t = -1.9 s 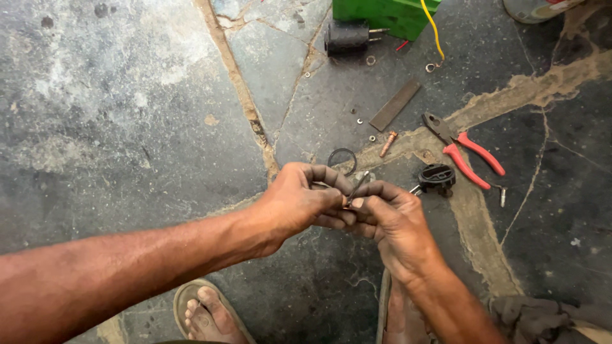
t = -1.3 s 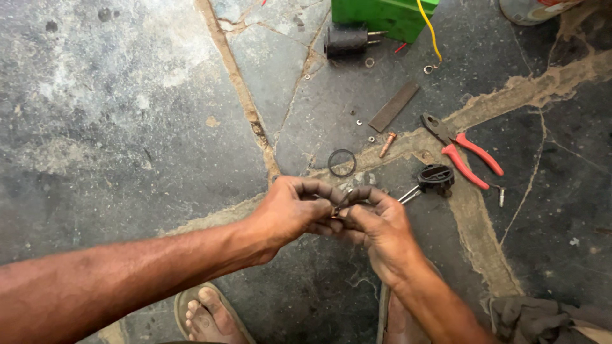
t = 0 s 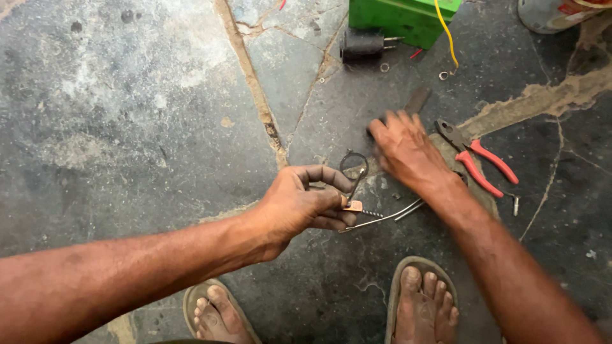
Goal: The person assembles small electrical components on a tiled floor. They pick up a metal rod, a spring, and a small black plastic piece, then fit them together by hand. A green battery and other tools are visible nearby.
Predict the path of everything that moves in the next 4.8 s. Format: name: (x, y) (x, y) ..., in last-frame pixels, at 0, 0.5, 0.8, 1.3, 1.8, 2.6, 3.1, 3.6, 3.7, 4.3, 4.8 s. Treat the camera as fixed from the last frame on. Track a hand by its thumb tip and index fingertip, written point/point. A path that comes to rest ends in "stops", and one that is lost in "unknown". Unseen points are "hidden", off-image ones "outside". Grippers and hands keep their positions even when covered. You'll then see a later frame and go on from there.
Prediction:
metal rod with spring and copper contact plate: (352, 196) (342, 180) (345, 176) (354, 178) (357, 179) (363, 177) (371, 178) (372, 175) (372, 177) (379, 181) (371, 192)
tiny silver retaining clip: hidden (367, 155) (352, 182) (352, 184) (352, 185) hidden hidden hidden hidden hidden (364, 200)
left hand: (343, 196)/(348, 189) (333, 179)/(337, 174) (333, 176)/(338, 171) (344, 179)/(348, 174) (345, 181)/(352, 176) (346, 181)/(356, 179) (355, 185)/(362, 181) (357, 185)/(367, 181) (357, 185)/(369, 182) (364, 193)/(371, 184) (356, 195)/(366, 191)
right hand: (381, 149)/(377, 131) (371, 161)/(373, 157) (360, 182)/(352, 179) (363, 180)/(360, 181) (358, 191)/(361, 181) (360, 190)/(359, 180) (369, 187)/(377, 183) (375, 189)/(375, 182) (377, 189)/(376, 181) (374, 201)/(380, 193) (373, 207)/(376, 192)

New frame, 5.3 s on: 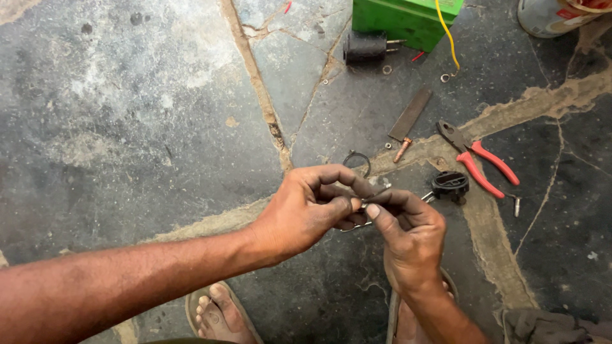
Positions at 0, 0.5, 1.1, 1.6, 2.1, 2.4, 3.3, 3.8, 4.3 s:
metal rod with spring and copper contact plate: (370, 199) (360, 216) (349, 219) (350, 212) (350, 221) (345, 230) (345, 223) (347, 217) (349, 206)
tiny silver retaining clip: (364, 205) (355, 215) (346, 225) (349, 218) (347, 225) (340, 233) (339, 229) (344, 218) (349, 214)
left hand: (356, 200)/(369, 193) (347, 218)/(365, 213) (340, 216)/(352, 212) (340, 211)/(353, 206) (339, 220)/(356, 215) (334, 228)/(350, 227) (340, 237)/(353, 222) (343, 225)/(357, 213) (341, 209)/(356, 205)
right hand: (374, 209)/(375, 196) (364, 223)/(364, 214) (356, 224)/(353, 216) (357, 221)/(358, 210) (357, 225)/(355, 217) (351, 232)/(348, 224) (352, 228)/(343, 224) (356, 222)/(354, 210) (360, 216)/(360, 204)

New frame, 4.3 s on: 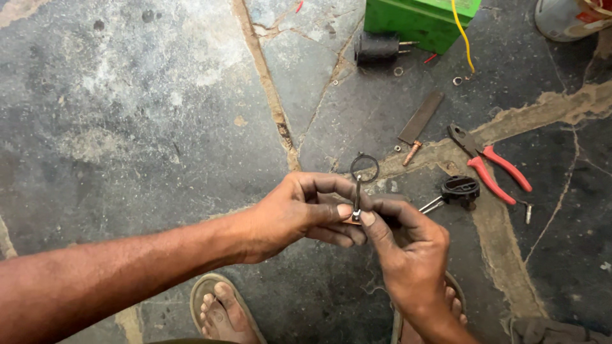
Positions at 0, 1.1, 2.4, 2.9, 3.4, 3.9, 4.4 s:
metal rod with spring and copper contact plate: (357, 205) (368, 198) (372, 221) (375, 237) (377, 205) (380, 207) (376, 226)
tiny silver retaining clip: (356, 214) (367, 200) hidden hidden hidden hidden hidden
left hand: (348, 208)/(364, 205) (357, 197)/(376, 193) (358, 215)/(380, 195) (360, 228)/(376, 223) (358, 202)/(366, 193) (362, 203)/(370, 196) (360, 213)/(369, 202)
right hand: (367, 216)/(367, 204) (380, 231)/(389, 202) (380, 218)/(393, 191) (387, 218)/(394, 201) (370, 216)/(378, 196) (379, 214)/(382, 203) (376, 216)/(381, 201)

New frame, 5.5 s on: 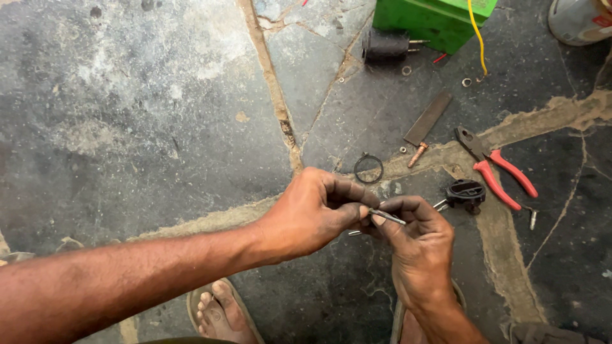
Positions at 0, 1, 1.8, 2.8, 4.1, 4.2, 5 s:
metal rod with spring and copper contact plate: (381, 215) (372, 216) (367, 205) (358, 208) (350, 197) (358, 204) (374, 211)
left hand: (362, 210)/(375, 207) (360, 213)/(368, 211) (360, 203)/(367, 206) (349, 204)/(355, 204) (342, 194)/(350, 193) (349, 197)/(359, 195) (361, 208)/(370, 208)
right hand: (377, 217)/(383, 206) (375, 218)/(379, 205) (376, 213)/(375, 204) (374, 210)/(362, 202) (373, 213)/(378, 202) (372, 212)/(375, 203) (382, 221)/(380, 213)

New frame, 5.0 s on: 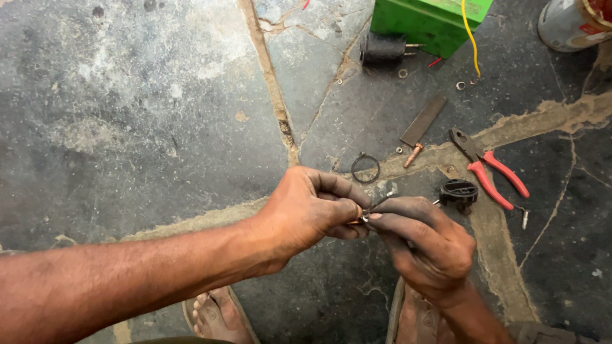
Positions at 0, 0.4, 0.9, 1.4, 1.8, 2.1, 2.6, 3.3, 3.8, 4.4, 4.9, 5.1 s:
metal rod with spring and copper contact plate: (370, 211) (374, 210) (378, 213) (377, 217) (381, 222) (387, 226) (383, 231) (384, 227) (380, 225) (361, 203) (359, 172) (342, 159)
left hand: (357, 209)/(366, 209) (363, 209)/(372, 208) (364, 212)/(373, 212) (363, 215)/(370, 214) (365, 220)/(372, 216) (371, 223)/(379, 221) (369, 228)/(376, 226) (369, 226)/(378, 225) (365, 222)/(373, 220) (346, 198)/(353, 207) (340, 179)/(344, 176) (331, 178)/(328, 172)
right hand: (378, 222)/(377, 213) (380, 221)/(387, 207) (375, 223)/(390, 212) (373, 227)/(383, 219) (379, 229)/(392, 221) (383, 230)/(398, 225) (376, 242)/(387, 230) (383, 249)/(385, 233) (373, 232)/(386, 224) (373, 206)/(378, 203) (377, 180)/(369, 175) (386, 194)/(392, 187)

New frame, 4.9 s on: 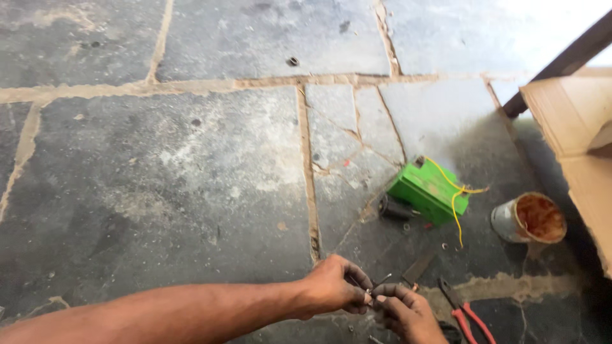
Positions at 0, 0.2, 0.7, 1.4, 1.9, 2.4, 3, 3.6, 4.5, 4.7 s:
metal rod with spring and copper contact plate: (373, 290) (368, 280) (379, 292) (331, 280) (319, 275) (325, 286) (301, 293) (296, 300) (306, 303) (310, 305)
left hand: (368, 297)/(370, 295) (359, 295)/(355, 289) (360, 292)/(357, 282) (321, 281)/(324, 274) (315, 280)/(318, 272) (323, 287)/(330, 284) (298, 298)/(301, 291) (297, 305)/(297, 297) (305, 309)/(307, 301) (308, 310)/(311, 301)
right hand: (382, 297)/(374, 292) (395, 313)/(396, 306) (367, 299)/(374, 306) (371, 279)/(380, 282) (336, 287)/(339, 261) (334, 296)/(335, 281) (374, 234)/(375, 224) (362, 224)/(365, 217) (367, 246)/(370, 238) (365, 245)/(374, 239)

